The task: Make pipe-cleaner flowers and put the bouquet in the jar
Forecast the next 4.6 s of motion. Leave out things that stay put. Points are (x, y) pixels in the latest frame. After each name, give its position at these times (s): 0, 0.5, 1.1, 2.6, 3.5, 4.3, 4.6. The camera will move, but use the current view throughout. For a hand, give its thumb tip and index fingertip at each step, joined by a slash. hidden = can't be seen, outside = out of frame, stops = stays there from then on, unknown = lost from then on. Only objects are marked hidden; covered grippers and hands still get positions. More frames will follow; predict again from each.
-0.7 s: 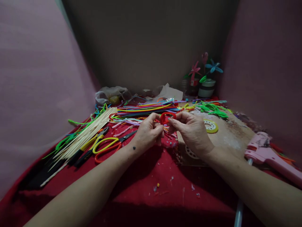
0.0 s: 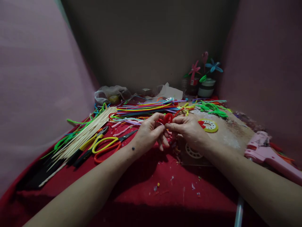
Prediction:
red pipe cleaner: (168, 119) (169, 123) (171, 124) (166, 126) (164, 130) (165, 129) (165, 125)
left hand: (169, 126)/(169, 121) (170, 127)/(166, 129) (171, 128)/(169, 123) (164, 127)/(167, 128) (164, 126)/(161, 129) (166, 123)/(163, 127) (163, 117)/(162, 119)
right hand: (165, 124)/(170, 131) (169, 118)/(172, 123) (171, 117)/(174, 121) (164, 135)/(169, 141) (163, 137)/(167, 143) (162, 135)/(168, 142) (164, 132)/(169, 138)

